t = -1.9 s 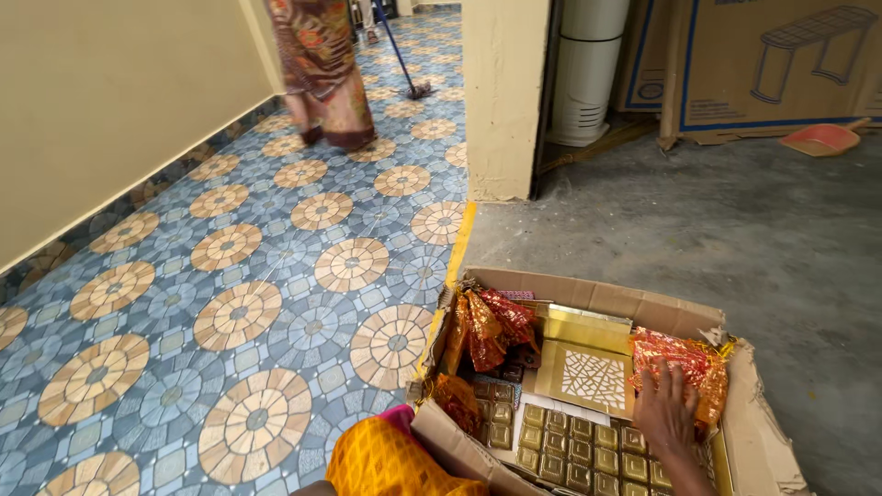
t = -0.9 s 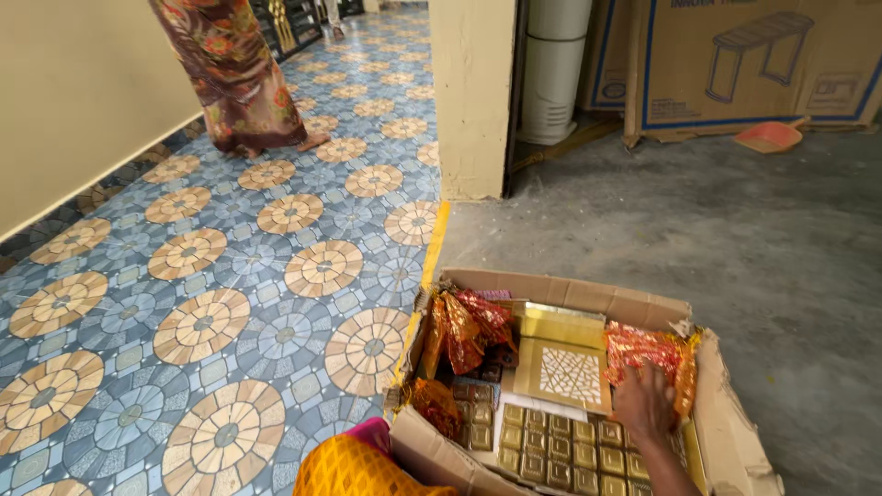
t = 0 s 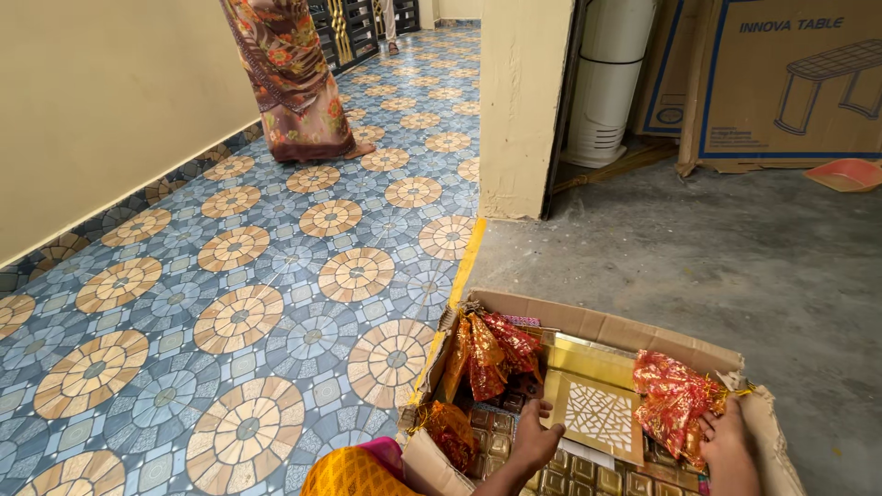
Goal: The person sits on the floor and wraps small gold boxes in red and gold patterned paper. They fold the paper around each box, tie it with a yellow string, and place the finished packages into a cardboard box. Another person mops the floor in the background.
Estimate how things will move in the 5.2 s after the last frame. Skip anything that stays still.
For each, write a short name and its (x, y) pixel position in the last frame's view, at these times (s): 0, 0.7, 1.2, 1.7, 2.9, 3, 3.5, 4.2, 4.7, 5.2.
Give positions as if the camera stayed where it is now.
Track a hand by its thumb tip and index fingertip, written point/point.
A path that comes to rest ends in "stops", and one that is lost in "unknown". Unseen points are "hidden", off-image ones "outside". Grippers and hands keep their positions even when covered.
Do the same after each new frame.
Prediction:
red and gold pouch bunch: (678, 400) (670, 391) (665, 384) (689, 374) (609, 459) (609, 459) (609, 459) (609, 459) (605, 463) (612, 440)
orange and gold pouch bunch: hidden hidden hidden hidden (680, 392) (682, 395) (690, 381) (693, 459) outside outside
left hand: (561, 426)/(548, 407) (564, 430)/(559, 425) (566, 430)/(562, 431) (567, 437)/(565, 440) (562, 437)/(560, 440) (563, 439)/(562, 442) (567, 437)/(566, 439) outside/(592, 479) (588, 432)/(595, 435) (533, 431)/(538, 418)
right hand: (736, 385)/(723, 405) (738, 368)/(735, 381) (720, 371)/(717, 371) (762, 365)/(755, 370) (694, 388)/(713, 386) (719, 381)/(726, 379) (723, 334)/(721, 335) (738, 419)/(735, 410) (624, 424)/(627, 437) (578, 414)/(569, 409)

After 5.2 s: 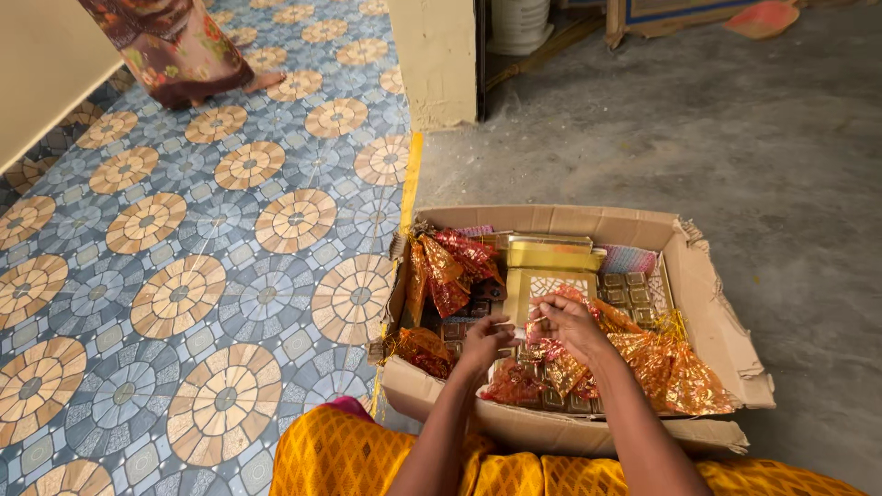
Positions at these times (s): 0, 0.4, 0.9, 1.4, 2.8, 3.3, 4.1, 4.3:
small orange-red drawstring pouch bundle: (513, 383) (510, 390) (550, 319) (536, 325) (544, 326) (541, 329) (509, 328) (483, 335)
left hand: (506, 333)/(508, 321) (511, 318)/(508, 305) (525, 327)/(519, 298) (525, 315)/(527, 311) (528, 339)/(531, 302) (522, 313)/(524, 313) (501, 303)/(490, 280) (506, 304)/(474, 278)
right hand: (545, 309)/(536, 306) (526, 383)/(520, 376) (553, 324)/(551, 316) (535, 335)/(538, 310) (549, 333)/(546, 321) (548, 334)/(547, 327) (578, 344)/(567, 315) (627, 337)/(626, 336)

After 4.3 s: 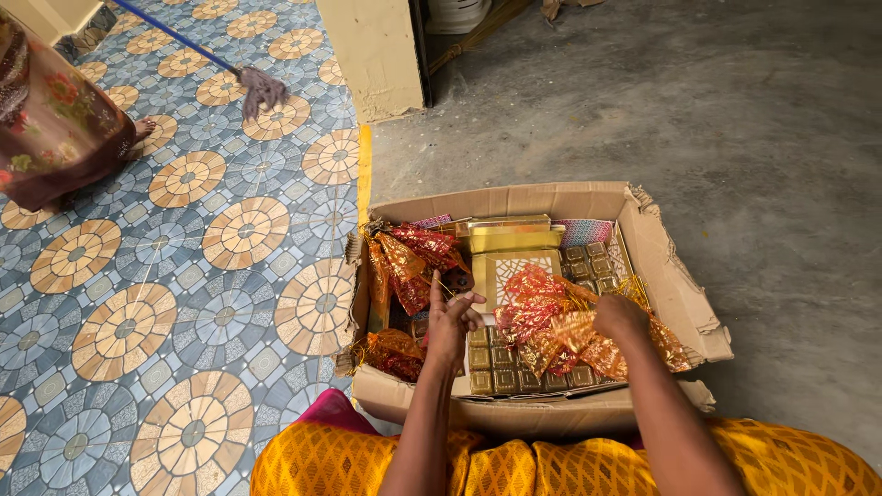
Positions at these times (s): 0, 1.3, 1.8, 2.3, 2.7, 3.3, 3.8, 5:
small orange-red drawstring pouch bundle: (448, 331) (483, 314) (473, 321) (475, 325) (482, 326) (485, 334) (476, 354) (473, 299)
left hand: (468, 296)/(436, 272) (471, 290)/(470, 295) (478, 295)/(481, 269) (497, 303)/(459, 276) (503, 308)/(462, 266) (519, 317)/(493, 270) (500, 316)/(491, 327) (514, 304)/(470, 260)
right hand: (592, 313)/(591, 311) (555, 302)/(553, 294) (549, 297)/(547, 293) (576, 319)/(582, 317) (567, 313)/(562, 298) (564, 312)/(559, 298) (547, 290)/(546, 290) (549, 284)/(549, 284)

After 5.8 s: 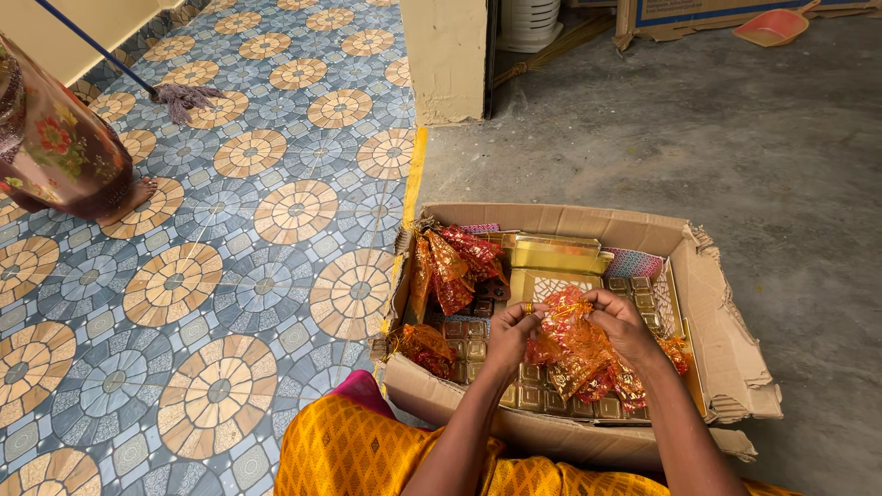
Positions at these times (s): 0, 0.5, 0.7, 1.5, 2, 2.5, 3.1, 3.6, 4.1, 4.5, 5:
small orange-red drawstring pouch bundle: (535, 342) (537, 350) (546, 350) (520, 342) (516, 343) (512, 349) (509, 351) (512, 335) (540, 342) (543, 344) (528, 335)
left hand: (541, 314)/(547, 310) (549, 325)/(548, 325) (543, 331)/(544, 327) (513, 309)/(506, 308) (515, 309)/(508, 297) (500, 297)/(479, 282) (503, 313)/(476, 291) (531, 324)/(512, 291) (551, 325)/(550, 313) (546, 318)/(545, 316) (510, 298)/(509, 300)
right hand: (587, 315)/(577, 307) (590, 312)/(578, 303) (591, 310)/(582, 301) (582, 318)/(576, 311) (571, 321)/(565, 315) (686, 291)/(656, 291) (580, 332)/(577, 334) (615, 279)/(613, 282) (598, 285)/(591, 277) (593, 288)/(587, 277) (602, 292)/(589, 276)

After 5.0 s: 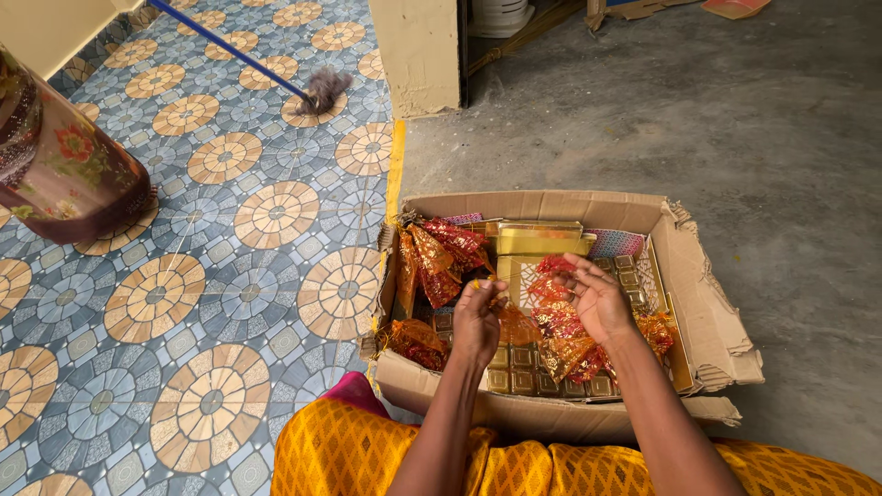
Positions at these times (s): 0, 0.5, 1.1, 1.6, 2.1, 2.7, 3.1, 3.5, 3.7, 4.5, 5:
small orange-red drawstring pouch bundle: (510, 320) (495, 320) (482, 310) (490, 306) (482, 300) (493, 301) (481, 302) (490, 303) stops
left hand: (490, 285)/(488, 287) (479, 283)/(468, 268) (513, 312)/(499, 279) (491, 310)/(498, 305) (479, 307)/(485, 289) (491, 306)/(499, 288) (476, 308)/(482, 293) (488, 305)/(497, 293) (494, 304)/(498, 292) (485, 307)/(490, 293) (493, 305)/(490, 290)
right hand: (580, 272)/(567, 257) (590, 280)/(585, 272) (562, 291)/(561, 290) (559, 304)/(551, 295) (577, 299)/(569, 290) (522, 310)/(517, 299) (607, 269)/(604, 273) (541, 302)/(534, 286) (522, 312)/(515, 293) (511, 333)/(512, 324) (561, 286)/(562, 272)

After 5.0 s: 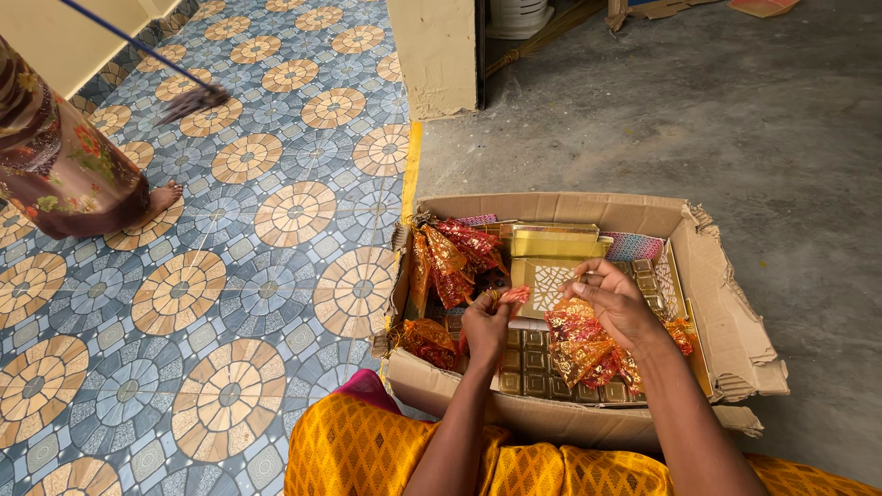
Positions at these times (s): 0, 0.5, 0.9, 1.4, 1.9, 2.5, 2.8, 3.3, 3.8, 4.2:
small orange-red drawstring pouch bundle: (503, 300) (519, 338) (533, 348) (566, 351) (564, 326) (623, 284) (654, 265) (637, 266) (637, 276) (625, 283)
left hand: (506, 305)/(504, 290) (492, 276)/(525, 270) (528, 291)/(544, 276) (487, 278)/(485, 268) (570, 332)/(557, 302) (615, 306)/(607, 262) (639, 281)/(639, 253) (621, 280)/(624, 247) (617, 277)/(628, 254) (605, 301)/(600, 261)
right hand: (576, 287)/(578, 273) (548, 302)/(552, 267) (532, 316)/(538, 269) (566, 310)/(548, 270) (574, 283)/(574, 238) (656, 254)/(672, 249) (677, 241)/(695, 230) (665, 226)/(668, 223) (689, 233)/(686, 233) (741, 215)/(739, 216)

